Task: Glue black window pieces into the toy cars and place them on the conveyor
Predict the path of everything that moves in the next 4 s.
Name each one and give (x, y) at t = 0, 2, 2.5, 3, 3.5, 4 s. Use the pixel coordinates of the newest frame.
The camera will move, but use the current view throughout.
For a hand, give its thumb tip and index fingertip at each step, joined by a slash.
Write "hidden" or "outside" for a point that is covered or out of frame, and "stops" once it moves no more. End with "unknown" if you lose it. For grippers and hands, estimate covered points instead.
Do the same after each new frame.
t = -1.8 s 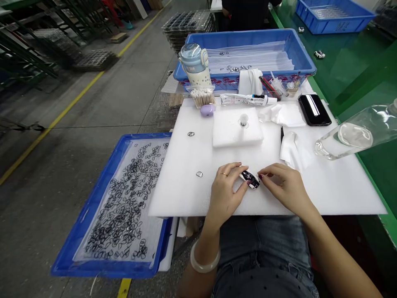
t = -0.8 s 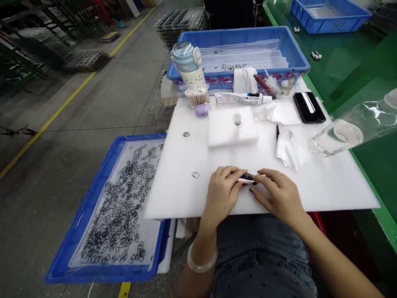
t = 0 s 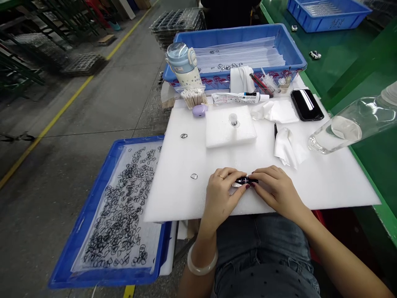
black and white toy car: (244, 181) outside outside outside outside hidden
black and white toy car: hidden outside outside (243, 190) (252, 187) (251, 180)
glue syringe: (234, 121) (234, 121) (234, 121) (234, 121) (272, 125) (285, 167)
right hand: (254, 182)/(248, 177) outside outside (240, 142)/(239, 128) (253, 136)/(249, 135) (342, 140)/(287, 183)

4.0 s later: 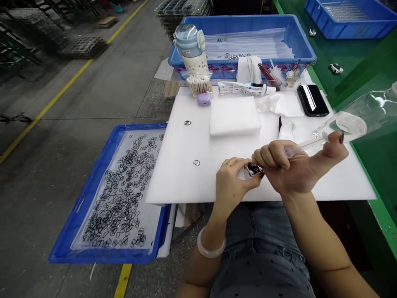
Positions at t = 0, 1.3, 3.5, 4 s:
white tissue: (289, 132) (289, 132) outside (385, 109)
glue syringe: (292, 150) (287, 155) (243, 109) (243, 109)
clear bottle with white cap: (357, 121) (357, 121) (350, 125) hidden
small black window piece: (197, 162) (197, 162) (212, 166) (217, 161)
left hand: (258, 173)/(255, 165) (258, 173)/(255, 165) (212, 164)/(212, 167) (220, 163)/(217, 162)
right hand: (352, 121)/(292, 167) (326, 129)/(289, 174) outside outside

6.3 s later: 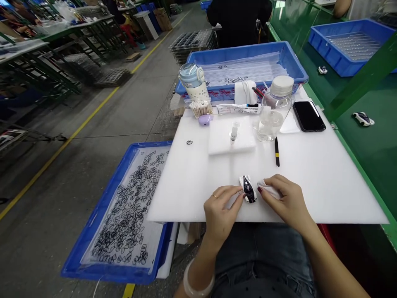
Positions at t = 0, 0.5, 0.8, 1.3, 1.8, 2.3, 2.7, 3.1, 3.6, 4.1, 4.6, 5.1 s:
black and white toy car: (247, 189) (248, 189) (248, 189) (249, 190) (248, 193) (247, 193) (247, 194) (333, 177) outside outside hidden hidden
black and white toy car: (363, 119) (363, 119) (363, 119) (363, 119) (363, 119) (363, 119) (363, 119) (363, 119) (363, 119) (298, 154) (242, 197) (247, 204)
white tissue: (269, 190) (264, 191) (263, 190) (263, 188) (259, 194) (255, 195) (304, 169) stops
glue syringe: (234, 132) (234, 132) (234, 132) (234, 132) (234, 132) (234, 132) (234, 132) (234, 132) (234, 132) (234, 132) (234, 132) (243, 134)
left hand: (241, 194)/(243, 189) (248, 194)/(250, 187) (243, 193)/(248, 187) (248, 201)/(258, 184) (248, 193)/(251, 185) (246, 196)/(251, 185) (248, 198)/(244, 179) (240, 190)/(241, 184) (243, 193)/(245, 187) (246, 193)/(242, 170) (241, 208)/(247, 186) (247, 207)/(248, 187)
right hand: (262, 187)/(260, 186) (258, 187)/(257, 189) (256, 188)/(256, 190) (268, 191)/(263, 189) (261, 194)/(256, 190) (259, 201)/(254, 198) (265, 182)/(267, 167) (320, 179)/(330, 161) outside (303, 161)/(302, 151) (240, 148)/(243, 128) (234, 139)/(231, 144)

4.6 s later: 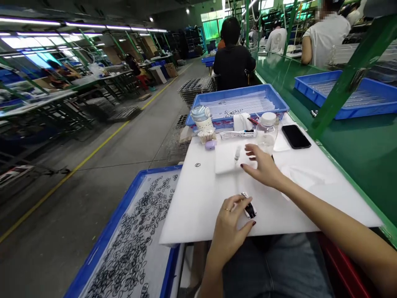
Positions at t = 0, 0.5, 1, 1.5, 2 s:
black and white toy car: (249, 207) (253, 213) (249, 207) stops
glue syringe: (237, 155) (244, 155) (264, 175) (266, 193) (268, 193)
left hand: (249, 223)/(252, 200) (255, 221)/(253, 202) (255, 214)/(252, 201) stops
right hand: (243, 166)/(243, 150) (238, 159)/(235, 163) (253, 175)/(252, 182) (278, 176)/(270, 208) (281, 179)/(271, 206)

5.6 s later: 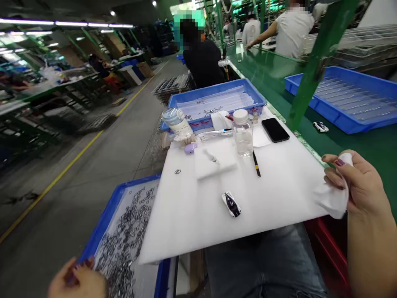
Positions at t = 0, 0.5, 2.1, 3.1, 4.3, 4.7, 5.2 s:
black and white toy car: (231, 204) (231, 204) (231, 204) (229, 203) (230, 204) (228, 204) (247, 191)
white tissue: (334, 192) (249, 202) (219, 213) (239, 198) (246, 189) (260, 179) (260, 179)
small black window piece: hidden (238, 207) (220, 211) (229, 202) hidden hidden hidden
right hand: (330, 162)/(340, 166) (240, 203)/(244, 208) (230, 216)/(223, 214) (236, 198)/(238, 203) (252, 197)/(245, 190) (238, 204)/(236, 201) (260, 193)/(253, 177)

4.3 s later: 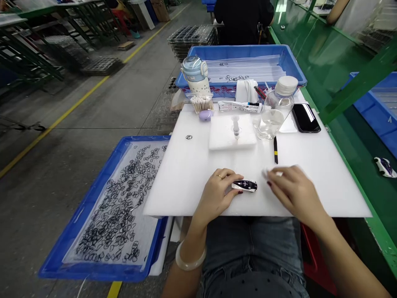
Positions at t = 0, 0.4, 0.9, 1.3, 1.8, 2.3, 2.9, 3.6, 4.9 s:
black and white toy car: (245, 185) (244, 185) (271, 177) outside outside outside outside outside hidden
black and white toy car: (385, 167) (385, 167) (385, 167) (396, 184) (329, 150) (247, 198) (252, 199) (246, 192) (251, 194)
white tissue: (270, 175) (292, 169) (292, 169) (292, 169) (292, 169) (292, 169) (292, 169) (292, 169) hidden
glue syringe: (236, 127) (236, 127) (236, 127) (236, 127) (236, 127) (236, 127) (257, 134) (283, 176) (289, 172)
left hand: (239, 187)/(244, 178) (239, 186)/(244, 178) (239, 188)/(241, 173) (240, 188)/(242, 178) (239, 187)/(242, 174) (237, 204)/(243, 182) (253, 202)/(252, 185) (254, 197)/(252, 189) (255, 201)/(252, 187)
right hand: (270, 185)/(263, 176) (252, 187)/(250, 184) (278, 182)/(275, 165) outside (331, 165)/(333, 150) (248, 152)/(248, 137) (246, 141)/(242, 141) (316, 153)/(284, 190) (318, 143)/(276, 176)

